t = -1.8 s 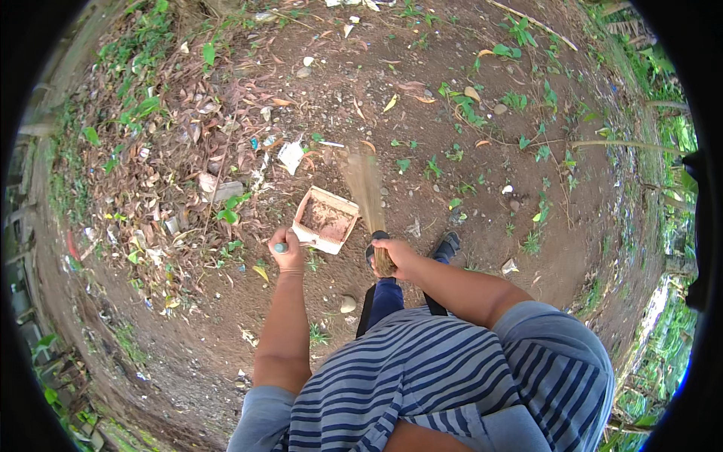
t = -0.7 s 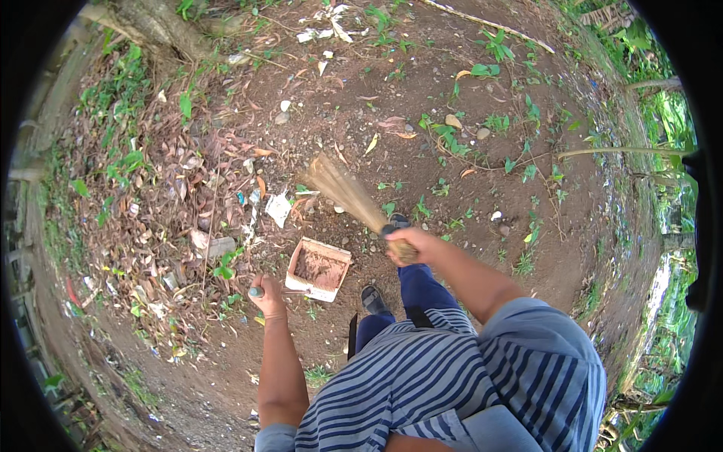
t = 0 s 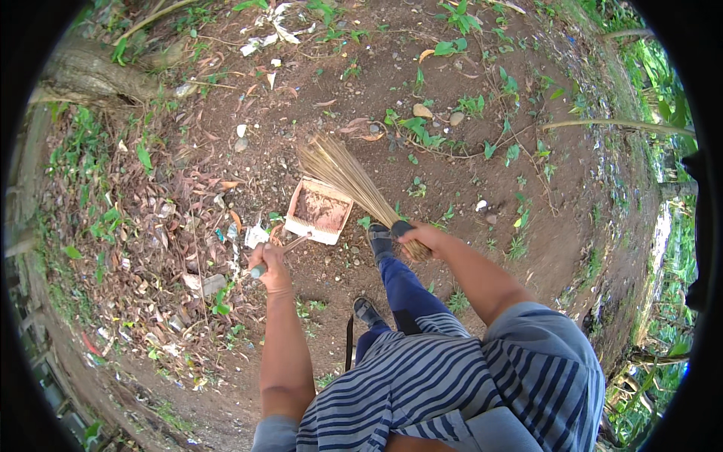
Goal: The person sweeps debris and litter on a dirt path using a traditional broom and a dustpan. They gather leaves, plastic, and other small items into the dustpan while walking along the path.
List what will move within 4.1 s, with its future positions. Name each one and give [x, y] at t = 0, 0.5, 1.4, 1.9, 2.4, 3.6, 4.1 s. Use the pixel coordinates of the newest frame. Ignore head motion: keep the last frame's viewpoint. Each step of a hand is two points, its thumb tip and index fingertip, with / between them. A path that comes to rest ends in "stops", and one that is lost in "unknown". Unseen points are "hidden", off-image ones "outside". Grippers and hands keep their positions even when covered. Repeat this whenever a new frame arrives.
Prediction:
straw stick broom: [361, 192] [342, 179] [378, 149] [352, 163] [336, 209] [227, 237] [242, 189]
long-handled plastic dustpan: [319, 211] [320, 195] [312, 177] [295, 201] [239, 287] [221, 300] [215, 262]
left hand: [266, 244]/[271, 259] [273, 194]/[273, 207] [258, 190]/[260, 204] [253, 210]/[256, 224] [191, 324]/[201, 333] [207, 319]/[213, 327] [174, 309]/[181, 319]
right hand: [401, 237]/[401, 235] [391, 226]/[390, 218] [379, 182]/[385, 183] [363, 204]/[367, 203] [346, 253]/[350, 254] [245, 268]/[253, 263] [301, 217]/[297, 198]

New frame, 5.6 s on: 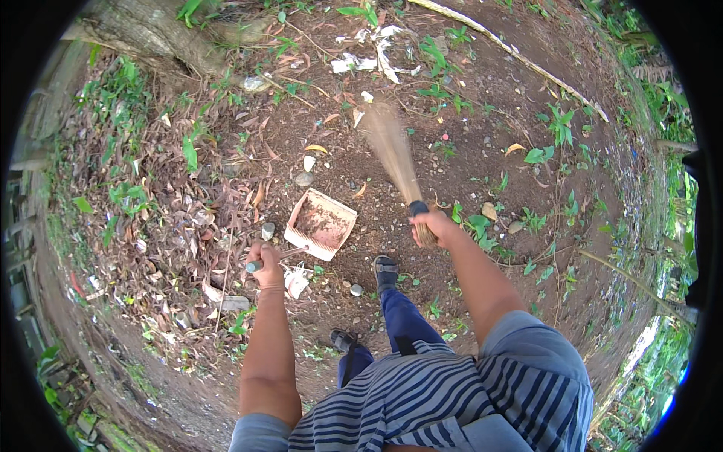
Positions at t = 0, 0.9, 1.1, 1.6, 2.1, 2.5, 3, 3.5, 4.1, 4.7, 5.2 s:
straw stick broom: [401, 169] [363, 144] [337, 157] [284, 212] [292, 219] [319, 237] [247, 250] [184, 256] [200, 230] [186, 210] [218, 233]
long-handled plastic dustpan: [321, 224] [313, 207] [307, 210] [292, 231] [261, 259] [222, 293] [212, 299] [213, 300] [218, 279] [215, 272] [251, 322]
left hand: [264, 245]/[269, 255] [260, 237]/[264, 250] [261, 234]/[267, 246] [265, 249]/[270, 256] [220, 284]/[227, 296] [188, 327]/[197, 336] [204, 311]/[209, 320] [198, 309]/[203, 317] [189, 288]/[194, 297] [195, 299]/[203, 307] [239, 386]/[250, 388]
right hand: [412, 222]/[414, 218] [375, 174]/[381, 177] [410, 178]/[404, 174] [342, 236]/[342, 230] [342, 247]/[348, 247] [314, 265]/[321, 270] [286, 286]/[292, 280] [235, 285]/[236, 272] [249, 246]/[250, 239] [234, 211]/[240, 213] [242, 226]/[248, 223]

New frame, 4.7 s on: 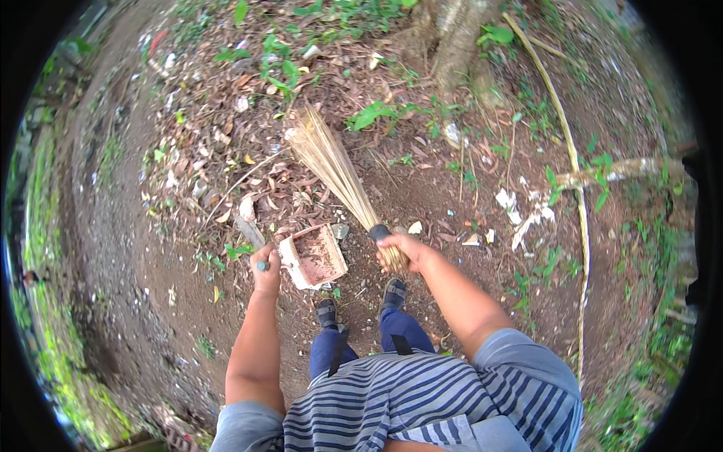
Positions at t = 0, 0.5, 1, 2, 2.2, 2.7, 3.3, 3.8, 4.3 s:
straw stick broom: [347, 186] [344, 229] [311, 272] [297, 290] [279, 230] [268, 239] [305, 228] [278, 222] [241, 268]
long-handled plastic dustpan: [314, 257] [295, 313] [272, 316] [265, 327] [266, 326] [263, 326] [263, 327] [250, 336] [233, 332]
left hand: [274, 250]/[272, 263] [229, 337]/[236, 348] [226, 346]/[232, 354] [242, 326]/[245, 335] [240, 325]/[244, 335] [234, 320]/[240, 330] [234, 316]/[238, 324] [199, 334]/[205, 342] [209, 345]/[214, 352]
right hand: [381, 245]/[379, 247] [368, 252]/[372, 253] [330, 295]/[335, 296] [319, 309]/[322, 310] [307, 275]/[311, 274] [293, 270]/[296, 271] [319, 296]/[321, 297] [297, 293]/[300, 295] [270, 310]/[274, 308]

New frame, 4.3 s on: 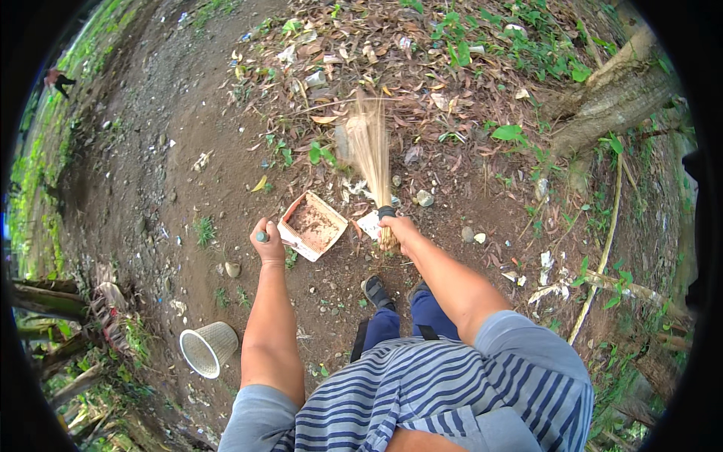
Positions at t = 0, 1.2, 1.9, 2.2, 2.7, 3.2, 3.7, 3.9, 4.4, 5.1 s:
straw stick broom: [376, 166] [353, 92] [348, 61] [300, 73] [260, 88] [297, 35] [250, 65] [261, 45] [256, 44] [258, 29]
long-handled plastic dustpan: [312, 225] [294, 187] [274, 107] [246, 82] [209, 83] [192, 87] [187, 89] [188, 80] [200, 53] [220, 30]
left hand: [269, 223]/[268, 235] [251, 180]/[250, 191] [214, 102]/[214, 113] [199, 89]/[199, 100] [176, 79]/[174, 88] [162, 84]/[160, 93] [156, 86]/[153, 94] [160, 77]/[158, 85] [182, 47]/[178, 53] [205, 32]/[203, 38]
right hand: [378, 224]/[379, 225] [338, 139]/[339, 144] [340, 96]/[340, 100] [304, 122]/[304, 126] [252, 131]/[252, 136] [263, 83]/[263, 87] [242, 87]/[241, 91] [227, 92]/[227, 96] [248, 55]/[247, 61] [229, 67]/[228, 71]

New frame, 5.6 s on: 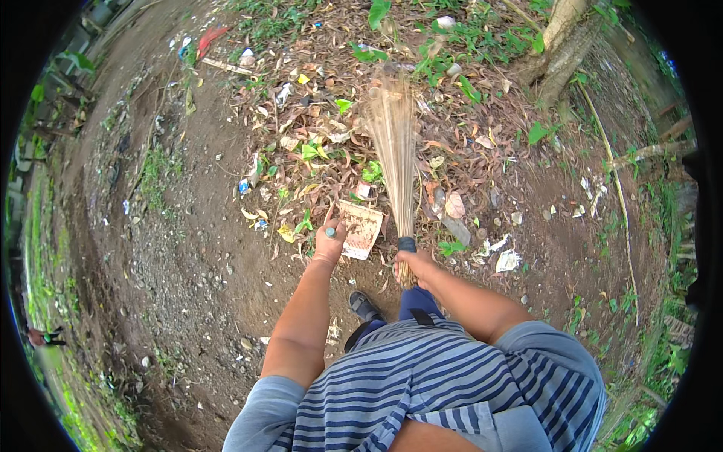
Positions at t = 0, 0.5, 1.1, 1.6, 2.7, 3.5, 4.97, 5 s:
straw stick broom: [399, 175] [384, 168] [383, 189] [382, 202] [431, 170] [413, 200] [318, 259] [323, 254]
long-handled plastic dustpan: [357, 229] [355, 222] [357, 217] [357, 213] [369, 215] [363, 214] [266, 267] [265, 267]
left hand: [343, 221]/[342, 232] [338, 213]/[338, 223] [345, 193]/[344, 202] [340, 190]/[341, 199] [363, 181]/[360, 189] [311, 196]/[315, 206] [244, 249]/[247, 259] [245, 248]/[249, 259]
right hand: [397, 258]/[398, 260] [393, 209]/[394, 211] [394, 221]/[397, 225] [389, 229]/[393, 233] [439, 214]/[439, 222] [427, 248]/[428, 256] [330, 282]/[335, 288] [329, 275]/[334, 280]

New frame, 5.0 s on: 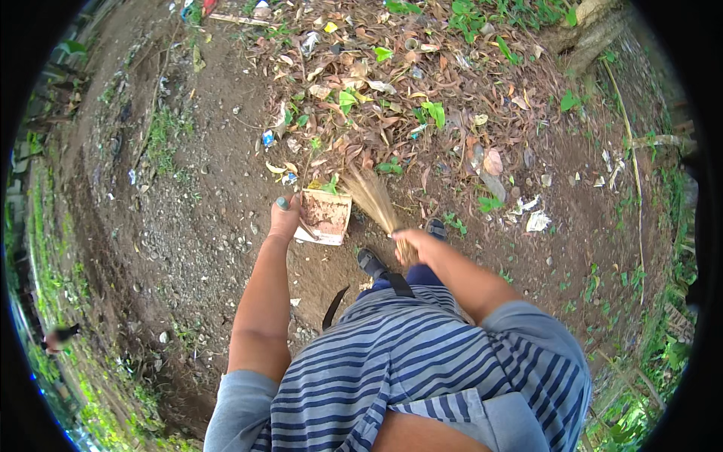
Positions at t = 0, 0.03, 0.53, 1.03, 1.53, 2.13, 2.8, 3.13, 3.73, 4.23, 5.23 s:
straw stick broom: [378, 206] [384, 201] [384, 191] [387, 231] [405, 243] [415, 202] [369, 197] [335, 220] [351, 182] [314, 191] [298, 159]
long-handled plastic dustpan: [323, 216] [323, 216] [319, 214] [324, 220] [337, 238] [316, 262] [276, 262] [272, 256] [266, 236] [261, 225] [241, 187]
left hand: [297, 197]/[300, 208] [299, 196]/[302, 208] [302, 184]/[303, 194] [292, 211]/[296, 219] [299, 235]/[306, 244] [270, 254]/[278, 262] [242, 257]/[248, 264] [236, 247]/[242, 255] [230, 233]/[236, 242] [224, 220]/[227, 230] [204, 189]/[208, 195]
right hand: [393, 231]/[397, 237] [392, 223]/[396, 229] [400, 216]/[401, 223] [406, 251]/[406, 262] [420, 264]/[421, 273] [416, 251]/[417, 254] [358, 260]/[361, 263] [343, 244]/[346, 247] [339, 235]/[342, 238] [315, 219]/[317, 224] [302, 180]/[303, 186]

